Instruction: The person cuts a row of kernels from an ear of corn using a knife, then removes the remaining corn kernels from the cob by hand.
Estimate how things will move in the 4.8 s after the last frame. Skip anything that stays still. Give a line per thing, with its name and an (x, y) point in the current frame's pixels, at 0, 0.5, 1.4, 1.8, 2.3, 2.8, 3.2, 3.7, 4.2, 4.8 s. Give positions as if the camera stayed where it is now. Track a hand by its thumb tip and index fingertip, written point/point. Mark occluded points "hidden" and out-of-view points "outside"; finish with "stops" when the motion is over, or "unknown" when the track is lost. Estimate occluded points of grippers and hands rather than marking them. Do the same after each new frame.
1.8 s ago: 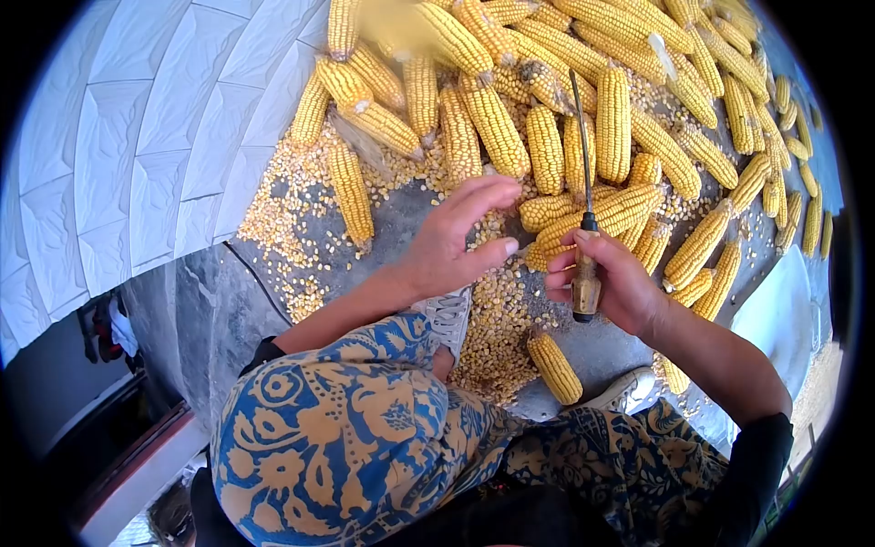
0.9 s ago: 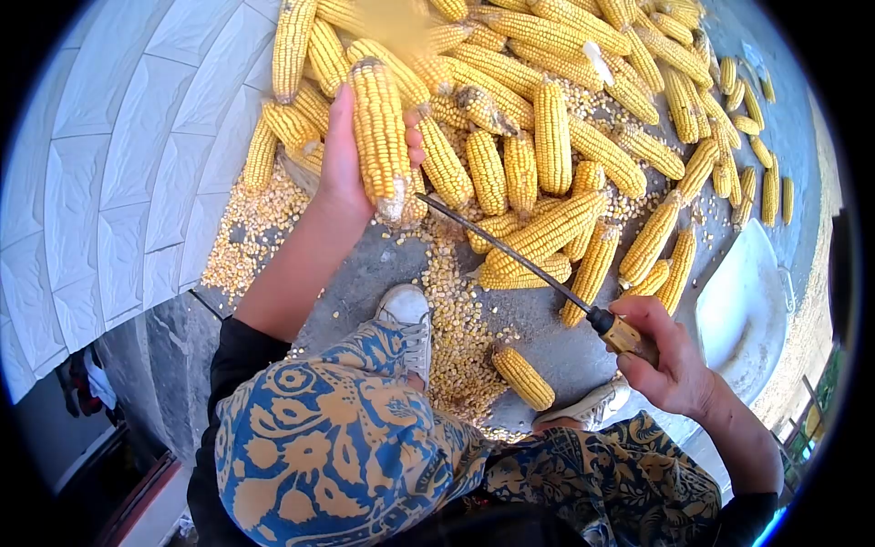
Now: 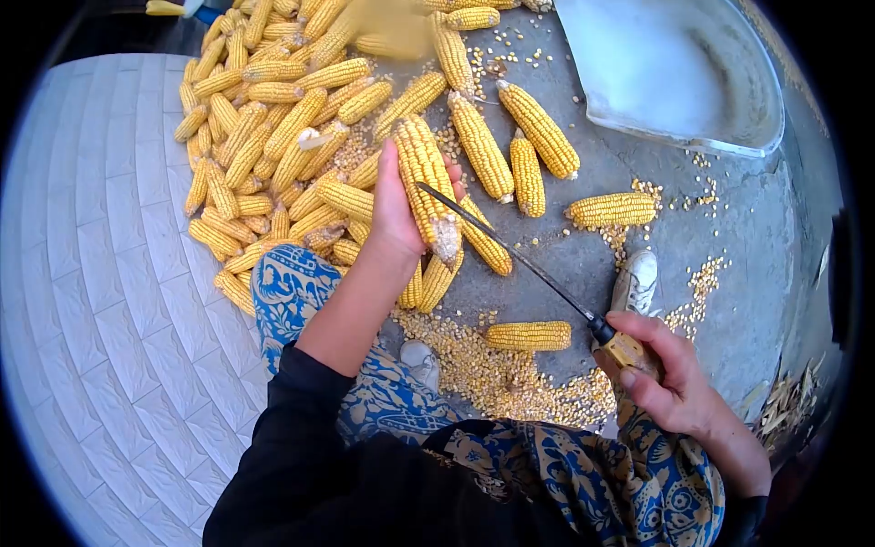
ear of yellow corn: (428, 185) (432, 174) (409, 184) (412, 187) (449, 199) (525, 278) (534, 288) (527, 284) stops
long thin knife with wooden handle: (561, 291) (567, 297) (523, 287) (516, 289) (539, 307) (479, 432) (489, 390) (498, 350) (504, 336) (507, 351)
left hand: (381, 141)/(433, 147) (387, 142)/(436, 141) (368, 159)/(409, 156) (371, 161)/(410, 159) (415, 170)/(455, 168) (500, 237)/(537, 250) (508, 258)/(537, 267) (508, 260)/(535, 264) (508, 257)/(538, 266) (508, 250)/(536, 260)
right hand: (625, 375)/(614, 317) (627, 383)/(617, 330) (582, 369)/(563, 315) (559, 362)/(551, 308) (574, 400)/(576, 340) (479, 509)/(501, 468) (496, 455)/(512, 420) (500, 419)/(511, 379) (499, 392)/(513, 362) (503, 411)/(516, 378)

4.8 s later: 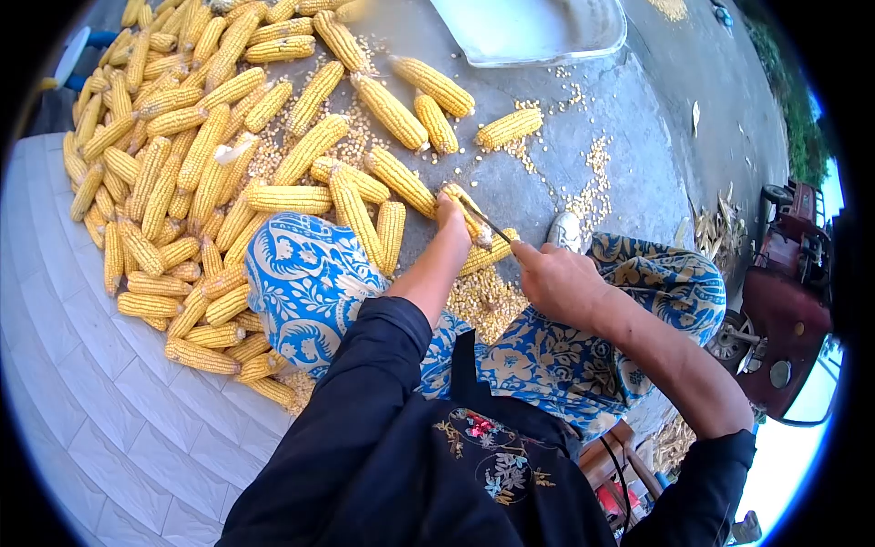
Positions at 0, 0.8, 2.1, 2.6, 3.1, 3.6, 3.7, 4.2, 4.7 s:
ear of yellow corn: (468, 215) (461, 216) (350, 141) (452, 187) (448, 191) (430, 197) (440, 199) (449, 205) (450, 203)
long thin knife with wooden handle: (503, 237) (486, 224) hidden (386, 138) stops
left hand: (439, 189)/(463, 190) (434, 188)/(457, 187) (290, 133)/(290, 107) (431, 211)/(413, 150) (438, 216)/(418, 163) (426, 197)/(396, 174) (430, 191)/(404, 173) (415, 207)/(419, 172) (429, 189)/(418, 174)
right hand: (533, 273)/(524, 248) (509, 259)/(502, 228) (425, 123)/(409, 131) (489, 221)/(486, 161) (490, 218)/(491, 175) (463, 201)/(466, 180) (454, 216)/(460, 181) (470, 200)/(477, 197) (461, 229)/(475, 192)

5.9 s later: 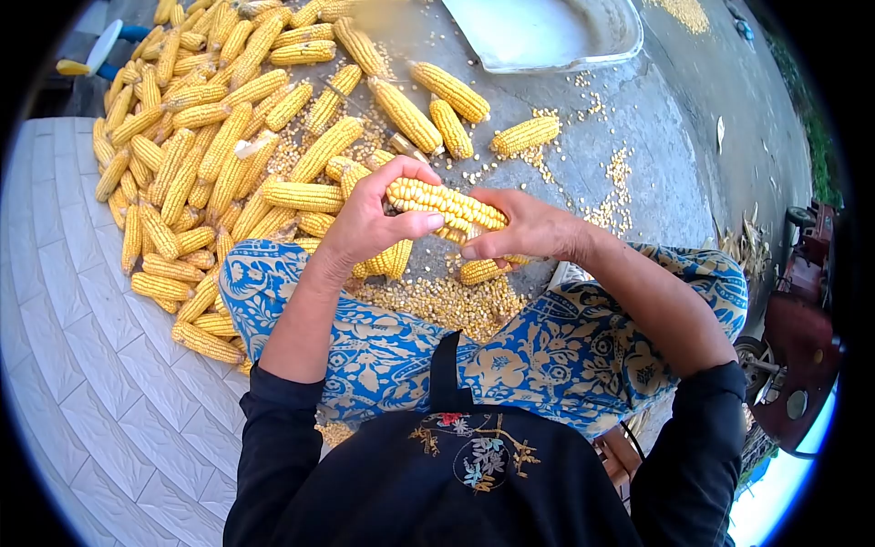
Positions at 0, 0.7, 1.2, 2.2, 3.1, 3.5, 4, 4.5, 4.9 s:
ear of yellow corn: (451, 211) (433, 191) (435, 189) (428, 186) (437, 183) (453, 203) (461, 212) (463, 216) (460, 224)
left hand: (436, 222)/(435, 188) (407, 180)/(403, 163) (402, 160)/(402, 163) (388, 152)/(391, 164) (384, 151)/(389, 157) (434, 195)/(424, 175) (436, 198)/(437, 189) (447, 212)/(446, 187) (455, 248)/(453, 208)
right hand: (464, 246)/(464, 236) (464, 239)/(464, 209) (468, 172)/(473, 192) (461, 201)/(473, 181) (480, 143)/(475, 179) (456, 225)/(466, 213) (447, 229)/(450, 215) (451, 254)/(460, 214) (456, 281)/(461, 223)

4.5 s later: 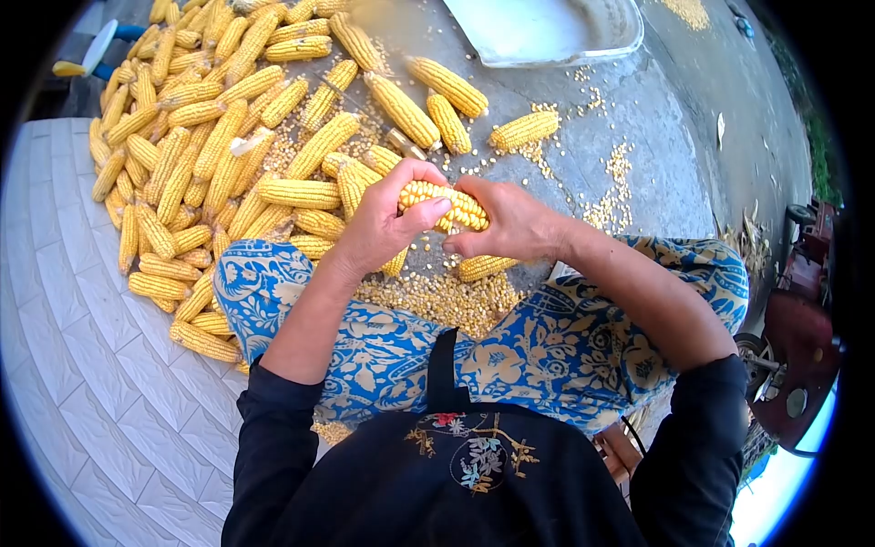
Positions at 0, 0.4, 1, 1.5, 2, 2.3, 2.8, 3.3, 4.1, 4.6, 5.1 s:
ear of yellow corn: (459, 211) (457, 219) (459, 207) (459, 214) (466, 213) (466, 211) (471, 227) (467, 226) (432, 192) (422, 187) (422, 193)
left hand: (444, 207)/(442, 181) (451, 244)/(450, 202) (432, 212)/(442, 186) (436, 249)/(448, 183) (422, 212)/(441, 182) (435, 225)/(449, 175) (430, 207)/(437, 177) (426, 193)/(432, 170) (379, 152)/(387, 144) (378, 152)/(382, 142) (368, 149)/(378, 140)
right hand: (448, 249)/(457, 209) (453, 277)/(458, 218) (446, 253)/(451, 216) (445, 243)/(449, 218) (448, 245)/(450, 220) (450, 237)/(451, 215) (457, 210)/(452, 237) (460, 220)/(450, 229) (465, 190)/(448, 222) (447, 243)/(450, 229) (450, 213)/(447, 236)

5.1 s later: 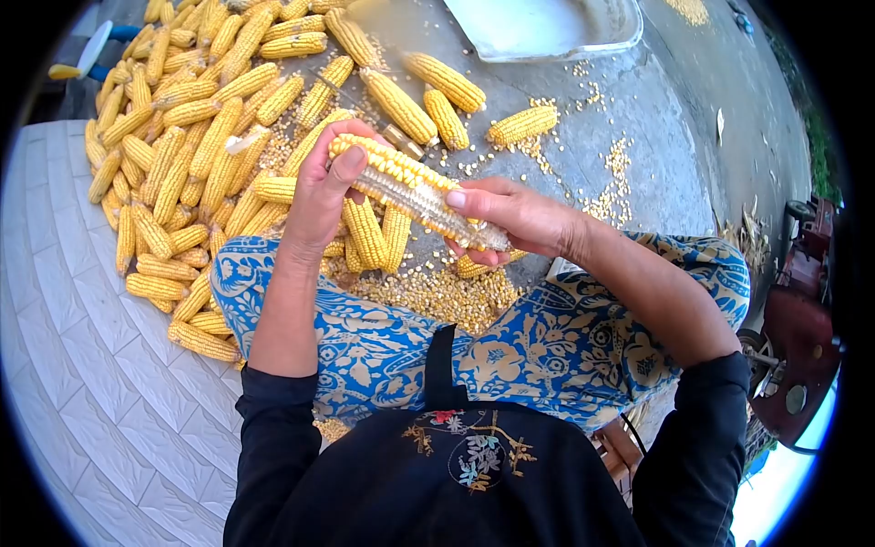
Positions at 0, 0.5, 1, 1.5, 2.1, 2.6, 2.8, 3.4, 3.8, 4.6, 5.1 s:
ear of yellow corn: (417, 190) (407, 181) (407, 172) (429, 150) (439, 154) (450, 152) (452, 162) (454, 163) (457, 183) (408, 154) (404, 174)
left hand: (362, 146)/(372, 136) (336, 129)/(354, 121) (361, 155)/(365, 139) (444, 210)/(434, 155) (463, 213)/(458, 175) (478, 209)/(451, 161) (484, 217)/(459, 170) (481, 218)/(448, 169) (467, 209)/(474, 190) (389, 149)/(393, 119) (378, 148)/(383, 133)
right hand: (446, 210)/(443, 233) (466, 168)/(437, 216) (459, 215)/(455, 167) (483, 146)/(479, 72) (472, 94)/(463, 147) (469, 99)/(454, 135) (455, 110)/(458, 135) (472, 88)/(450, 122) (483, 86)/(455, 127) (424, 157)/(435, 167) (442, 154)/(453, 179)

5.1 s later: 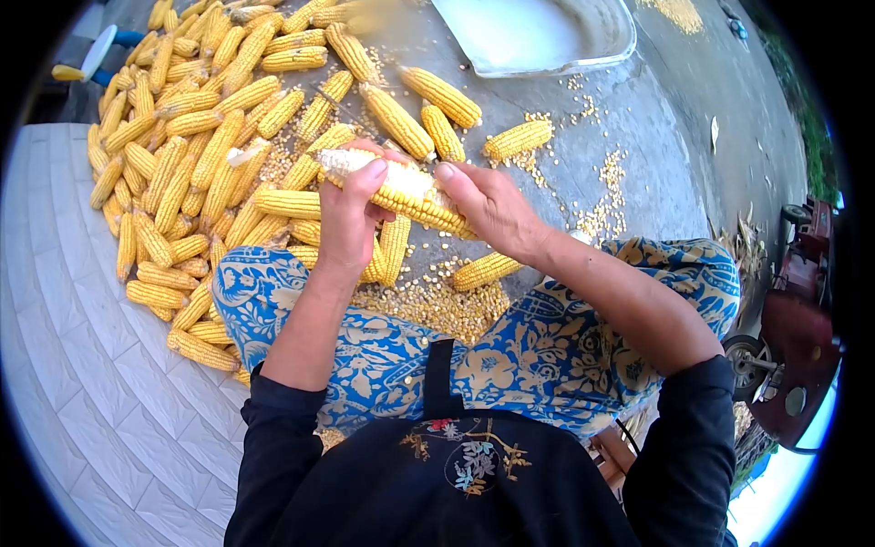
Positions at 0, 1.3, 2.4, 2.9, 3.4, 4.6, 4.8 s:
ear of yellow corn: (402, 190) (392, 188) (389, 190) (390, 185) (407, 201) (416, 206) (419, 214)
left hand: (377, 165)/(382, 150) (348, 157)/(358, 147) (322, 167)/(331, 155) (343, 154)/(349, 151) (370, 185)/(362, 168) (397, 174)/(401, 173) (406, 179)/(410, 179)
right hand: (438, 171)/(449, 194) (429, 181)/(437, 198) (451, 153)/(443, 192) (419, 199)/(436, 183) (461, 158)/(450, 198) (423, 201)/(438, 200) (422, 201)/(441, 211)

